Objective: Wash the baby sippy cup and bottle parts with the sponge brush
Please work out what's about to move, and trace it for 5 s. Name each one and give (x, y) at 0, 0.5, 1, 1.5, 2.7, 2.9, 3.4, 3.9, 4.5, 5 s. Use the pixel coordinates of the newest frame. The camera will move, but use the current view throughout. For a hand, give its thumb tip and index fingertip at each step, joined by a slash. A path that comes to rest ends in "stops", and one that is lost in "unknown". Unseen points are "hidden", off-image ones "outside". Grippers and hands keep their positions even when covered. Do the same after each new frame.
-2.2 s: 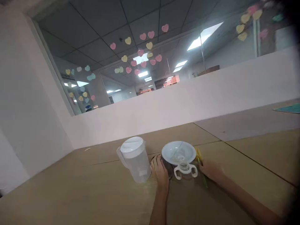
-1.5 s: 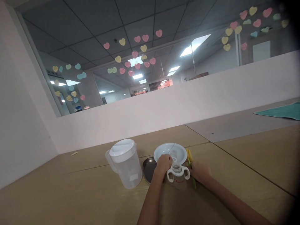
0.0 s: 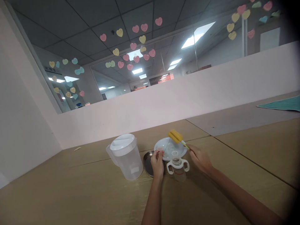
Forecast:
yellow sponge brush with green handle: (180, 139) (172, 145) (170, 151) (172, 154) (179, 143) (180, 143) (181, 143) (181, 142) (173, 147) (172, 149)
clear silicone nipple: (160, 152) (161, 150) (155, 149) (156, 151) (153, 158) hidden hidden hidden hidden hidden
left hand: (162, 151)/(163, 150) (161, 150)/(163, 149) (157, 149)/(158, 148) (157, 150)/(158, 149) (155, 159)/(153, 155) (155, 160)/(155, 155) (159, 153)/(162, 152) (172, 151)/(173, 148) (163, 150)/(158, 143) (160, 150)/(155, 146)
right hand: (190, 150)/(184, 145) (186, 152)/(180, 148) (187, 155)/(180, 152) (190, 156)/(182, 153) (194, 150)/(189, 147) (195, 149)/(190, 146) (198, 151)/(190, 147) (196, 148)/(190, 145) (192, 150)/(186, 148) (193, 155)/(185, 150)

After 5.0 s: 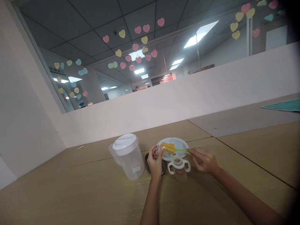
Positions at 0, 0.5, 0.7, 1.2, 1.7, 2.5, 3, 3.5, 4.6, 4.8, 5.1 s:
yellow sponge brush with green handle: (173, 149) (172, 148) (172, 148) (172, 153) (177, 141) (177, 143) (179, 140) (180, 138) (207, 143) (210, 155) (190, 181)
clear sippy cup with white handles: (179, 167) (179, 167) (179, 167) (179, 167) (179, 167) (179, 167) (179, 167) (179, 167) (179, 167) (179, 167) (155, 155)
clear plastic bottle cap: (159, 151) (159, 151) (161, 152) (159, 155) (152, 157) (149, 155) (149, 155) (149, 155) (149, 155) (149, 155) hidden
white screw collar with straw: (175, 154) (175, 154) (175, 154) (175, 154) (175, 154) (175, 154) (171, 146) (166, 139) (148, 166) (148, 166) hidden
left hand: (161, 150)/(156, 146) (162, 153)/(158, 146) (164, 155)/(161, 146) (160, 154)/(156, 146) (150, 161)/(151, 153) (151, 160)/(153, 156) (172, 154)/(172, 154) (166, 142)/(166, 141) (165, 160)/(161, 151) (180, 169)/(170, 152) (156, 155)/(149, 148)
right hand: (194, 156)/(186, 150) (194, 153)/(185, 149) (194, 151)/(184, 148) (196, 153)/(185, 149) (196, 148)/(190, 143) (195, 149)/(189, 146) (197, 146)/(192, 143) (197, 145)/(192, 143) (216, 163)/(214, 161) (222, 181)/(222, 176) (209, 202)/(202, 196)

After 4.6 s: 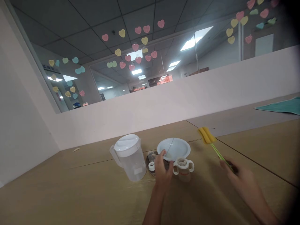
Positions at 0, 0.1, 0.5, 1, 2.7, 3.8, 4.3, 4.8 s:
yellow sponge brush with green handle: (210, 141) (214, 154) (195, 180) (231, 170) hidden (175, 174) (191, 177) (207, 183)
clear sippy cup with white handles: (183, 168) (183, 166) (159, 154) (162, 157) (163, 161) (158, 158) stops
left hand: (169, 160)/(165, 150) (185, 168)/(174, 152) (160, 155)/(153, 148) (166, 158)/(158, 150) (166, 162)/(158, 154) (162, 158)/(154, 152) stops
right hand: (220, 161)/(218, 159) (227, 179)/(226, 174) (216, 200)/(207, 195) (244, 192)/(236, 189) unknown

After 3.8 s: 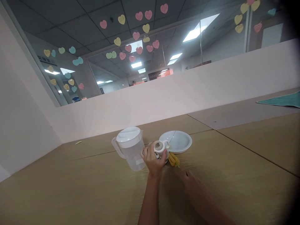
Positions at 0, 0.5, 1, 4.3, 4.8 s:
yellow sponge brush with green handle: (176, 164) (192, 166) (207, 172) hidden hidden
right hand: (192, 181)/(179, 172) (223, 191)/(201, 178) (233, 201)/(211, 183) unknown

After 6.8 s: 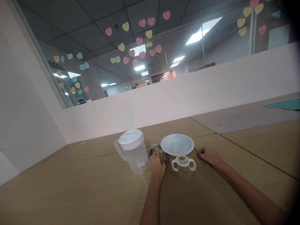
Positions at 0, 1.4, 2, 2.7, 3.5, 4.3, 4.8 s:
thin wire straw brush: (173, 142) (173, 141) (172, 145) (172, 146) (166, 148) (177, 143) (177, 143)
left hand: (160, 159)/(160, 154) (164, 156)/(165, 159) (163, 157)/(165, 160) (164, 156)/(166, 158) (165, 153)/(161, 147) (164, 161)/(162, 159) (165, 159)/(164, 159)
right hand: (200, 154)/(202, 157) (176, 138)/(178, 140) (175, 144)/(174, 146) (179, 145)/(173, 145) (165, 148)/(165, 149) (193, 134)/(192, 137) (200, 147)/(200, 150)

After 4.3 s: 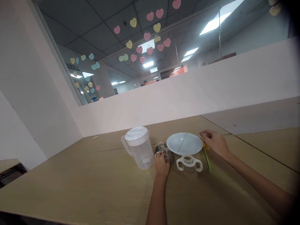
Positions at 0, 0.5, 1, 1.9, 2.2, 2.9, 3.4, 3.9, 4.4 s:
yellow sponge brush with green handle: (206, 154) (206, 154) (207, 152) (208, 152) (209, 151) (211, 151) stops
clear silicone nipple: hidden hidden hidden hidden hidden hidden hidden (159, 141) (173, 147)
white screw collar with straw: (159, 155) (159, 155) (159, 155) (168, 159) (169, 159) (169, 159) (169, 159) (169, 159) hidden
thin wire straw brush: (182, 142) (182, 142) (182, 142) (182, 142) (182, 142) (182, 142) (182, 144) (185, 142) (175, 124)
left hand: (169, 160)/(167, 157) (169, 158)/(169, 158) (168, 158)/(165, 154) (166, 159)/(168, 153) (165, 162)/(164, 152) (163, 161)/(165, 158) (164, 157)/(166, 156) (161, 145)/(162, 145) (175, 146)/(174, 144)
right hand: (201, 134)/(200, 137) (209, 149)/(209, 152) (203, 152)/(208, 161) (203, 154)/(208, 160) (204, 154)/(208, 160) (206, 153)/(210, 159) (187, 139)/(185, 139) (182, 138)/(181, 140) (177, 135)/(174, 132)

